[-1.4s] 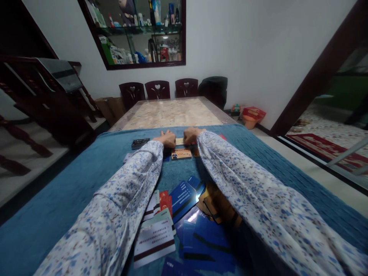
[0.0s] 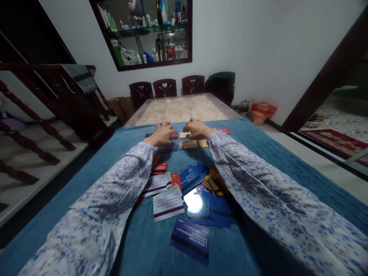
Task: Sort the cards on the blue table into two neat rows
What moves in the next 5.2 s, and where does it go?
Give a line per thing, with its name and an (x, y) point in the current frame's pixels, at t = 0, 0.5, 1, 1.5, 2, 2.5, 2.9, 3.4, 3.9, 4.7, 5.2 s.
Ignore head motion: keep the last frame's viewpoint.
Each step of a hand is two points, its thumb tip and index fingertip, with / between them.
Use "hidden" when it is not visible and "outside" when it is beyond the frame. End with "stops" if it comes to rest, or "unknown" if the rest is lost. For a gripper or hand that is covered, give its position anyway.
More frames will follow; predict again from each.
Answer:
red card stack: (160, 167) (160, 167) (160, 167) (158, 168) (154, 167) (150, 166) (150, 165) (149, 164) (149, 163) stops
left hand: (170, 140)/(175, 137) (159, 149)/(165, 144) (147, 164)/(150, 162) (149, 168)/(146, 170) (150, 170)/(152, 170) (148, 172)/(145, 177) (144, 172)/(143, 179) (139, 167)/(145, 170) (139, 165)/(148, 160) (140, 166)/(143, 157) (141, 166)/(144, 157)
right hand: (187, 136)/(183, 134) (175, 144)/(171, 142) (163, 154)/(159, 155) (157, 165)/(157, 165) (159, 166)/(154, 162) (160, 169)/(156, 167) (158, 168)/(154, 166) (157, 162)/(154, 161) (158, 160)/(152, 155) (158, 161)/(154, 155) (158, 163)/(154, 154)

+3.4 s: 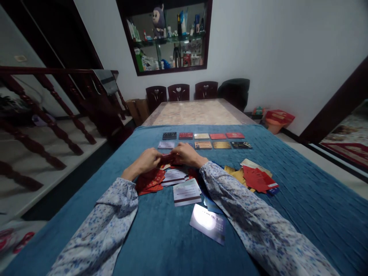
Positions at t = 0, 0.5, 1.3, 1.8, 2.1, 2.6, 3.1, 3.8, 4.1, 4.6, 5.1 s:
red card stack: (167, 158) (167, 157) (166, 156) (166, 155) (166, 154) (167, 154) (168, 155) (175, 146) (181, 139) (185, 133) (185, 133)
left hand: (159, 159)/(163, 163) (159, 158)/(166, 155) (159, 159)/(161, 152) (159, 159)/(162, 152) (158, 161)/(163, 152) (159, 161)/(163, 153) (160, 161)/(164, 155) (167, 151)/(170, 148) (173, 143)/(176, 140) (178, 138)/(181, 135) (179, 139)/(181, 136)
right hand: (174, 157)/(171, 157) (175, 155)/(170, 150) (175, 157)/(171, 151) (175, 158)/(172, 150) (174, 158)/(172, 150) (176, 160)/(174, 152) (177, 159)/(175, 152) (184, 150)/(183, 146) (189, 142)/(188, 140) (191, 137)/(191, 135) (191, 137)/(191, 135)

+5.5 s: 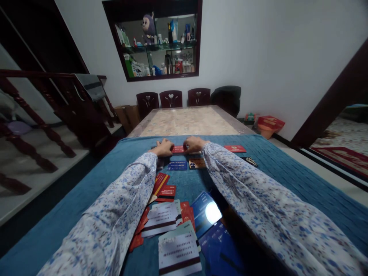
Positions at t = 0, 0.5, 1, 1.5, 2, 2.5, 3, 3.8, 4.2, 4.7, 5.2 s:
red card stack: (167, 192) (167, 192) (167, 192) (167, 192) (167, 192) (167, 192) (167, 192) (168, 190) (166, 190) (166, 191) (169, 182)
left hand: (169, 155)/(173, 152) (170, 156)/(173, 152) (171, 156)/(171, 153) (171, 156)/(173, 151) (168, 154)/(171, 146) (160, 158)/(166, 154) (165, 173)/(171, 170) (160, 189)/(166, 190) (161, 190)/(168, 190) (158, 190)/(170, 184) (157, 188)/(169, 183)
right hand: (185, 153)/(185, 149) (187, 155)/(183, 150) (185, 156)/(183, 150) (186, 156)/(184, 150) (184, 154)/(181, 147) (183, 151)/(180, 151) (190, 166)/(188, 168) (177, 186)/(168, 185) (170, 192)/(168, 192) (174, 185)/(170, 189) (178, 172)/(176, 172)

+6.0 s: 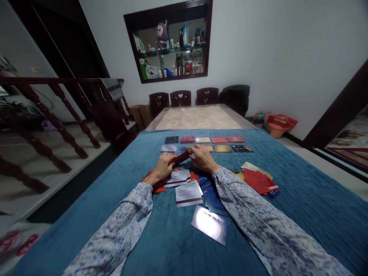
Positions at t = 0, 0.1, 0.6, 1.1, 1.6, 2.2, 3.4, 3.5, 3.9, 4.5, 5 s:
red card stack: (181, 158) (181, 158) (182, 158) (183, 158) (183, 157) (183, 156) (186, 145) (186, 143) (187, 139) stops
left hand: (172, 163)/(179, 159) (172, 163)/(179, 158) (173, 159)/(178, 157) (174, 161)/(180, 155) (176, 163)/(180, 153) (174, 162)/(177, 154) (178, 151)/(182, 146) (178, 150)/(182, 145) (179, 145)/(183, 142) (180, 141)/(183, 140) (181, 143)/(183, 142)
right hand: (189, 155)/(185, 151) (189, 155)/(184, 150) (191, 156)/(184, 151) (192, 159)/(188, 153) (191, 160)/(187, 151) (190, 162)/(187, 151) (193, 150)/(193, 146) (193, 149)/(193, 145) (193, 144)/(193, 142) stops

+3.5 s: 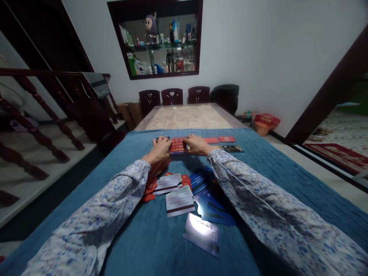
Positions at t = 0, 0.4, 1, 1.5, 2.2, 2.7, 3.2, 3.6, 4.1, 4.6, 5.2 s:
red card stack: (178, 146) (178, 141) stops
left hand: (169, 153)/(173, 147) (170, 147)/(174, 143) (171, 143)/(174, 141) (173, 144)/(174, 143) (172, 145)/(174, 144) (172, 145)/(174, 143) (170, 145)/(173, 141) (169, 149)/(173, 145) (168, 159)/(172, 155) (162, 173)/(169, 166) (161, 185)/(170, 183)
right hand: (184, 151)/(185, 146) (184, 146)/(185, 143) (183, 142)/(184, 139) (185, 143)/(184, 140) (184, 146)/(184, 141) (185, 146)/(184, 141) (184, 145)/(183, 135) (185, 145)/(183, 138) (182, 153)/(179, 151) (175, 173)/(171, 172) (175, 183)/(172, 182)

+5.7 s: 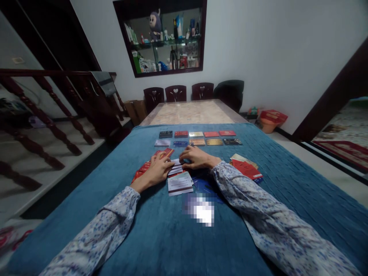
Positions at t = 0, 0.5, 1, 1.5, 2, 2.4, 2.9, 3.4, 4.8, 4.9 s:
pale lavender card stack: (177, 164) (181, 161) (184, 158) (183, 153) (183, 152) (182, 151) (183, 150) (183, 148) (171, 150) (169, 149)
left hand: (172, 168)/(177, 166) (176, 165)/(182, 163) (179, 161)/(181, 160) (176, 152)/(180, 154) (173, 152)/(180, 148) (173, 152)/(179, 148) (173, 155)/(180, 148) (175, 155)/(177, 145) (162, 155)/(166, 152) (161, 154)/(164, 152)
right hand: (182, 167)/(180, 164) (188, 164)/(184, 161) (190, 160)/(187, 159) (192, 151)/(189, 153) (191, 148)/(188, 147) (193, 150)/(189, 146) (192, 152)/(188, 146) (192, 152)/(188, 145) (178, 155)/(178, 149) (176, 155)/(177, 149)

